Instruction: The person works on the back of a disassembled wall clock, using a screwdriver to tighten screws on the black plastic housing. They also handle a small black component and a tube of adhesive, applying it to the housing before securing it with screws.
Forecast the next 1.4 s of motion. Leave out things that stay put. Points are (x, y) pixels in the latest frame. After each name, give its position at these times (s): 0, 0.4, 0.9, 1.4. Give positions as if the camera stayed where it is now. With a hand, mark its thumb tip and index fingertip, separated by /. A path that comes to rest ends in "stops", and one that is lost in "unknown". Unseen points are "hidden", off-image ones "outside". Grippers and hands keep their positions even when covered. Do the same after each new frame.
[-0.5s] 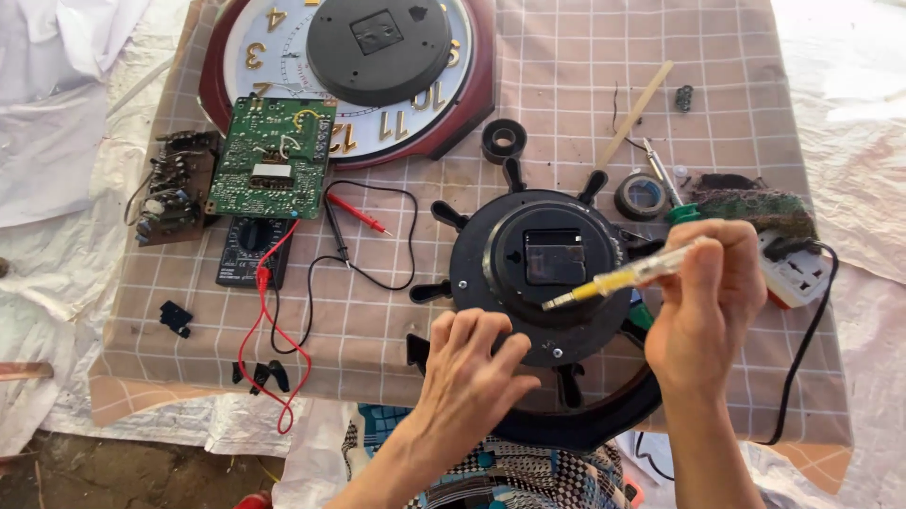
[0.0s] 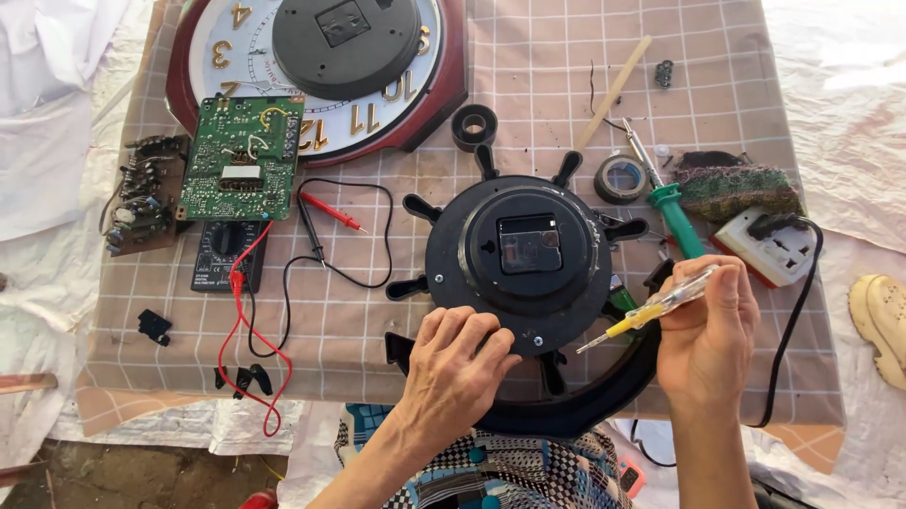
yellow and clear tester screwdriver: (651, 310) (642, 311) (743, 331) (711, 329)
left hand: (517, 350)/(506, 340) (522, 346)/(511, 337) (460, 372)/(441, 341) (424, 385)/(386, 352)
right hand: (727, 269)/(692, 279) (709, 270)/(683, 279) (828, 279)/(781, 290) (716, 314)/(702, 308)

